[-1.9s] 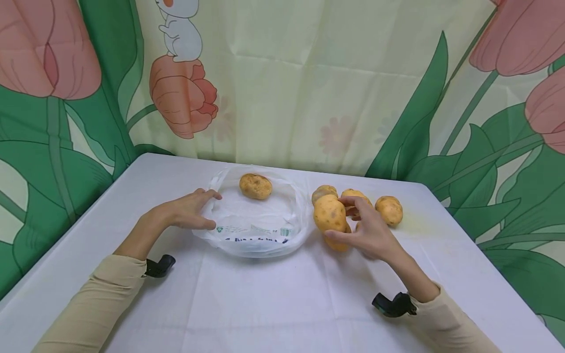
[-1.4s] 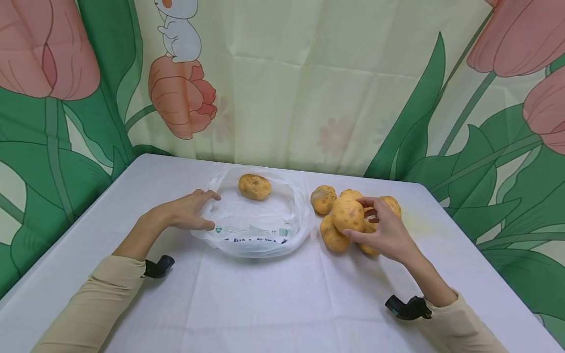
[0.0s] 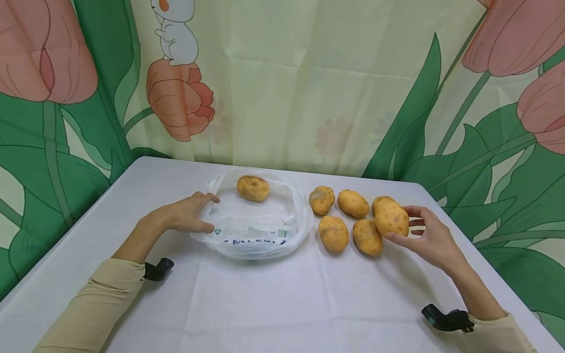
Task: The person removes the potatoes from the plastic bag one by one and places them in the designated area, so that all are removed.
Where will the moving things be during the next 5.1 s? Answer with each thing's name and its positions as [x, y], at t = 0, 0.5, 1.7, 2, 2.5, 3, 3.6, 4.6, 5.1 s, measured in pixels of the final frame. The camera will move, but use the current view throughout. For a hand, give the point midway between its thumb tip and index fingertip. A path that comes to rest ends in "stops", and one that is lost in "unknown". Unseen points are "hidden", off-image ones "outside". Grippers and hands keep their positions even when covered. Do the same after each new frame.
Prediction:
smooth yellow potato: [391, 221] [398, 227] [398, 238] stops
right hand: [400, 223] [405, 228] [406, 239] [406, 238] [398, 226] [381, 215] [362, 210] [325, 207] [306, 206]

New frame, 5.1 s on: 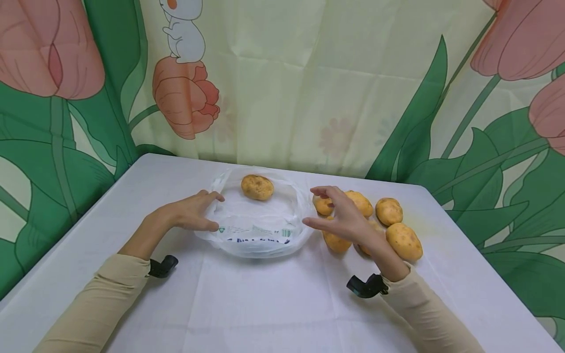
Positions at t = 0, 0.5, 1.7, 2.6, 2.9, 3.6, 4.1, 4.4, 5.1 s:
right hand: [311, 206] [298, 207] [277, 194] [264, 186] [261, 185] [260, 186] stops

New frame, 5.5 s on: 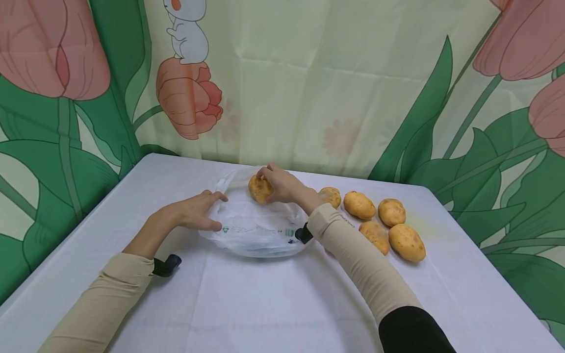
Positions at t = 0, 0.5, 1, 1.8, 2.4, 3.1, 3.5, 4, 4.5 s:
brown-blotched yellow potato: [261, 188] [262, 189] [262, 189] [263, 190] [262, 190] [262, 189] [262, 189] [262, 193] [269, 197]
right hand: [264, 190] [264, 190] [265, 190] [266, 193] [266, 194] [267, 192] [268, 194] [270, 200] [278, 205]

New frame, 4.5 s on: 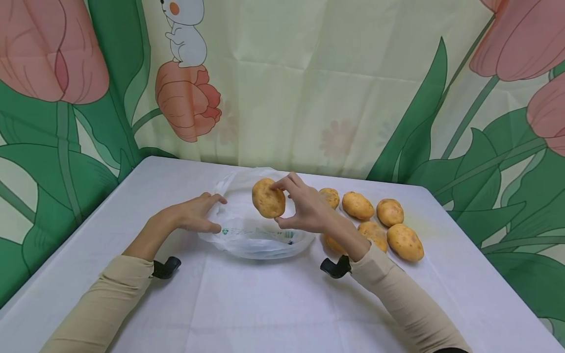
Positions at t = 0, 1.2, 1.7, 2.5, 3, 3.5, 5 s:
brown-blotched yellow potato: [268, 198] [298, 205] [312, 208] [333, 211] [349, 210] [363, 210] [410, 217]
right hand: [277, 206] [309, 215] [323, 218] [346, 223] [363, 222] [378, 220] [423, 227]

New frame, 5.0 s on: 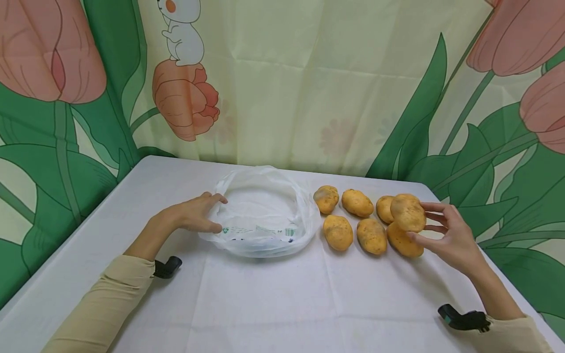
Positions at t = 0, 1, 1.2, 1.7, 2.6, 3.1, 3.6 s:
brown-blotched yellow potato: [408, 213] [436, 226] [437, 229] [437, 238] stops
right hand: [421, 222] [449, 235] [450, 238] [448, 245] [446, 245] [443, 243] unknown

